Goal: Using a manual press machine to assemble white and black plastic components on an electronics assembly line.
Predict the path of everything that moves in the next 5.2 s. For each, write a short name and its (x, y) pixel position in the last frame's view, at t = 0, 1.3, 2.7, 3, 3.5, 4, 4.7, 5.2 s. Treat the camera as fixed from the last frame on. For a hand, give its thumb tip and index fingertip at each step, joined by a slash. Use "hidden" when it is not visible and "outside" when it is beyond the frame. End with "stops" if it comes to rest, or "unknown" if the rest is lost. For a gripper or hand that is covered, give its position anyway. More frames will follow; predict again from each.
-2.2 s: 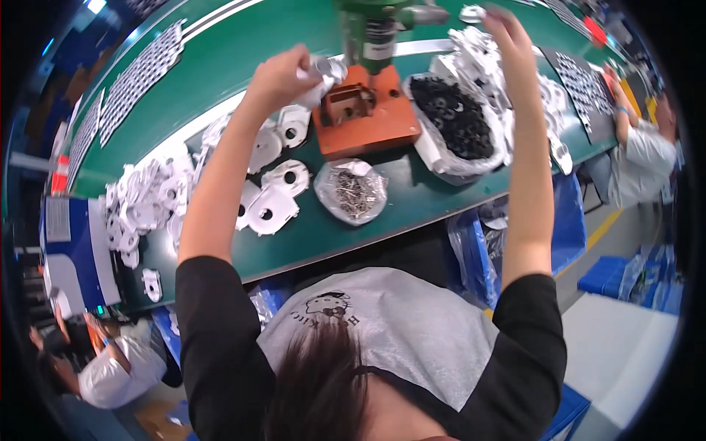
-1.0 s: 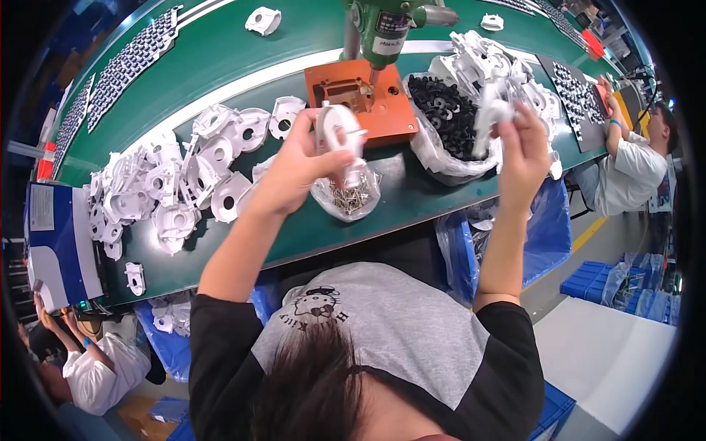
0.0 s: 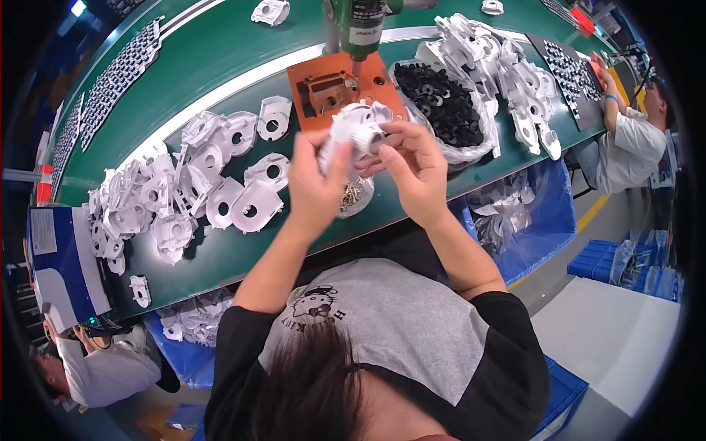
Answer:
white plastic housing with tube: (359, 132) (324, 89) (297, 103) (300, 102) (299, 102) (296, 98) (301, 84) (321, 77)
left hand: (348, 146)/(332, 137) (354, 136)/(341, 94) (349, 134)/(343, 92) (351, 133)/(343, 88) (351, 137)/(345, 98) (351, 136)/(345, 99) (355, 139)/(348, 103) (343, 139)/(335, 98)
right hand: (382, 149)/(380, 130) (372, 75)/(371, 69) (333, 177)/(329, 168) (335, 175)/(332, 168) (364, 76)/(367, 72) (369, 74)/(369, 73) outside (589, 152)/(565, 156)

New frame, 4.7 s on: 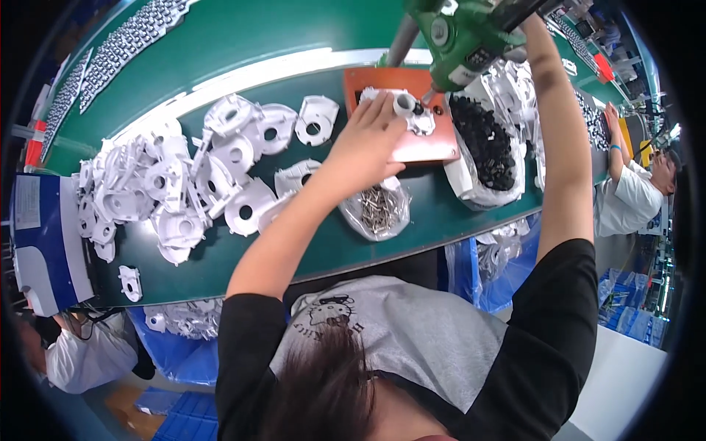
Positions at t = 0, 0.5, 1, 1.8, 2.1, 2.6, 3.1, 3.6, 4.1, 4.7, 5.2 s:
white plastic housing with tube: (403, 110) (417, 105) (422, 117) (296, 39) stops
white plastic cover plate: (275, 128) (275, 128) (275, 128) (275, 128) (279, 115) (299, 118) (376, 228) hidden hidden hidden hidden
white plastic housing with tube: hidden hidden hidden (522, 157) (538, 158) (438, 156) (379, 180) (384, 196) (381, 191) (385, 200) (398, 142)
left hand: (397, 161)/(399, 123) (386, 159)/(387, 115) (379, 117)/(380, 77) (280, 144)/(268, 105) (269, 116)/(263, 86) (292, 130)/(282, 97) (383, 151)/(388, 183) (388, 163)/(402, 198) (372, 157)/(390, 189) (369, 156)/(393, 181) (390, 131)/(377, 134)
right hand: (473, 28)/(469, 17) (605, 219)/(584, 217) unknown

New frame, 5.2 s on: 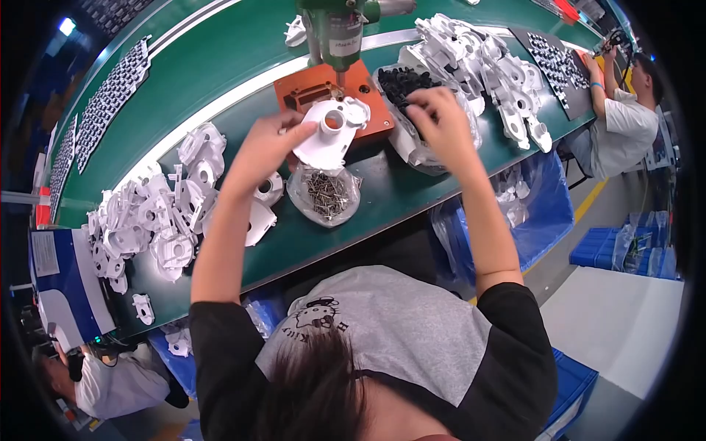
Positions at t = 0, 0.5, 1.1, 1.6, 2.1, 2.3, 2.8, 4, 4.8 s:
white plastic housing with tube: (331, 130) (326, 102) stops
small black plastic piece: hidden hidden (393, 74) (350, 91) (342, 94) stops
left hand: (316, 121)/(313, 128) (311, 85)/(305, 82) (323, 118)/(316, 100) (322, 119)/(320, 102) (320, 119)/(320, 102) (319, 119)/(319, 104) (320, 119)/(320, 103) (335, 126)/(322, 101) (344, 137)/(319, 101)
right hand: (409, 109)/(411, 101) (418, 96)/(428, 93) (397, 77)/(398, 72) (354, 85)/(361, 68) (334, 188)/(334, 180) (332, 184)/(333, 176) (337, 184)/(333, 179) (354, 104)/(350, 92) outside

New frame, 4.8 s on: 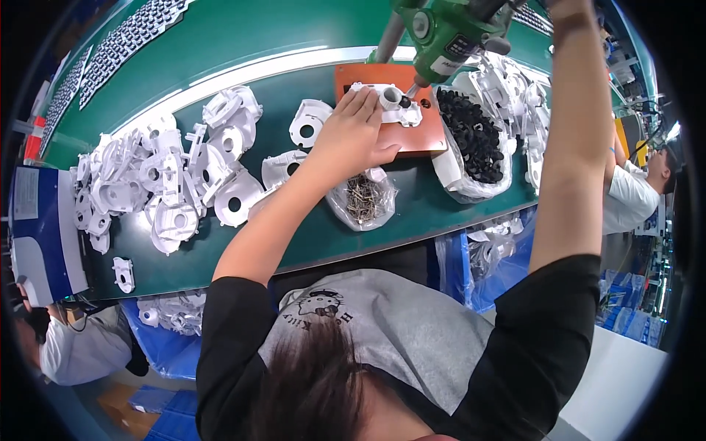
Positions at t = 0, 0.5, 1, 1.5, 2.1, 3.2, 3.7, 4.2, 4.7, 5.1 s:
white plastic housing with tube: (390, 104) (391, 104) (357, 69) hidden hidden hidden hidden hidden hidden hidden
white plastic cover plate: (286, 212) (286, 212) (286, 212) (286, 212) (319, 169) (370, 219) (386, 162) hidden hidden hidden
white plastic housing with tube: hidden hidden hidden hidden (531, 127) (384, 200) (399, 148) (378, 119) (386, 104) (391, 104)
left hand: (393, 144)/(377, 100) (390, 133)/(376, 98) (363, 59)/(351, 51) (317, 165)/(303, 121) (306, 168)/(301, 144) (397, 149)/(423, 174) (364, 157)/(366, 141) (364, 97)/(364, 98) (386, 80)/(378, 74) (379, 126)/(377, 109)
right hand: (593, 35)/(598, 31) (625, 209)/(616, 195) (549, 50)/(539, 39) (504, 101)/(514, 103) (536, 116)/(534, 115) (431, 241)/(399, 225) (394, 211)/(403, 167) (467, 149)/(463, 131) (473, 136)/(474, 128) (461, 104)/(460, 101)

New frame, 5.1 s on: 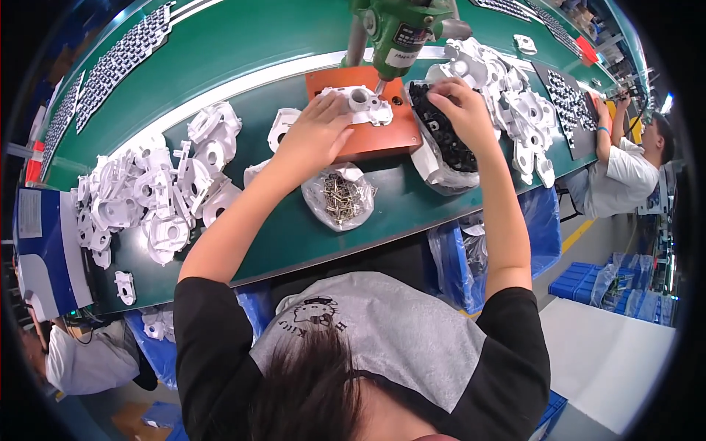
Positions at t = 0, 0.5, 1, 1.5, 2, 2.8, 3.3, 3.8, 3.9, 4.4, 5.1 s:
small black plastic piece: (428, 92) (380, 100) (374, 102) stops
left hand: (350, 128)/(347, 111) (364, 152)/(352, 116) (356, 128)/(349, 119) (355, 130)/(349, 116) (355, 131)/(349, 116) (355, 132)/(353, 115) (355, 133)/(353, 113) (365, 145)/(354, 111) (365, 145)/(353, 110) (360, 152)/(348, 114) (374, 125)/(369, 92)
right hand: (432, 96)/(431, 93) (381, 99)/(390, 75) (339, 193)/(340, 185) (391, 146)/(379, 127) (393, 90)/(394, 83) (387, 96)/(390, 92) (386, 98)/(389, 92) (382, 114)/(375, 94) (384, 113)/(377, 95) (443, 87)/(437, 75) (557, 6)/outside

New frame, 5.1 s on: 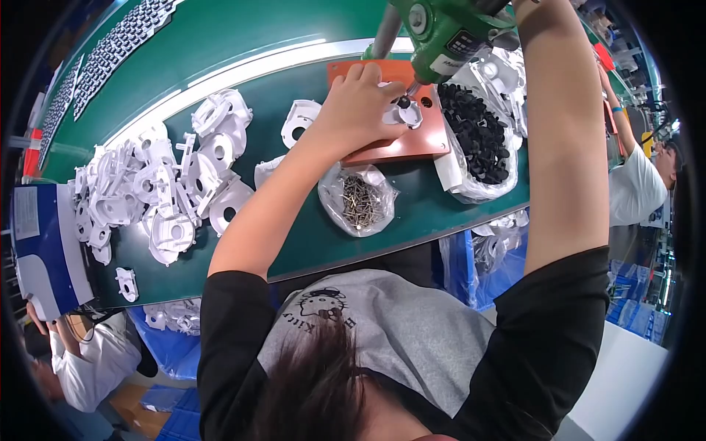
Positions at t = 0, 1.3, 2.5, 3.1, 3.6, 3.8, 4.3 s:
white plastic housing with tube: (399, 109) (401, 102) outside hidden hidden hidden hidden
white plastic cover plate: hidden hidden (239, 84) (380, 157) (280, 177) (280, 189) (326, 230)
white plastic housing with tube: hidden hidden (514, 171) (398, 256) (395, 258) stops
left hand: (400, 125)/(396, 88) (370, 103)/(365, 70) (223, 69)/(250, 76) (357, 120)/(394, 143) (236, 160)/(291, 153) (243, 182)/(292, 167) (313, 217)/(325, 216)

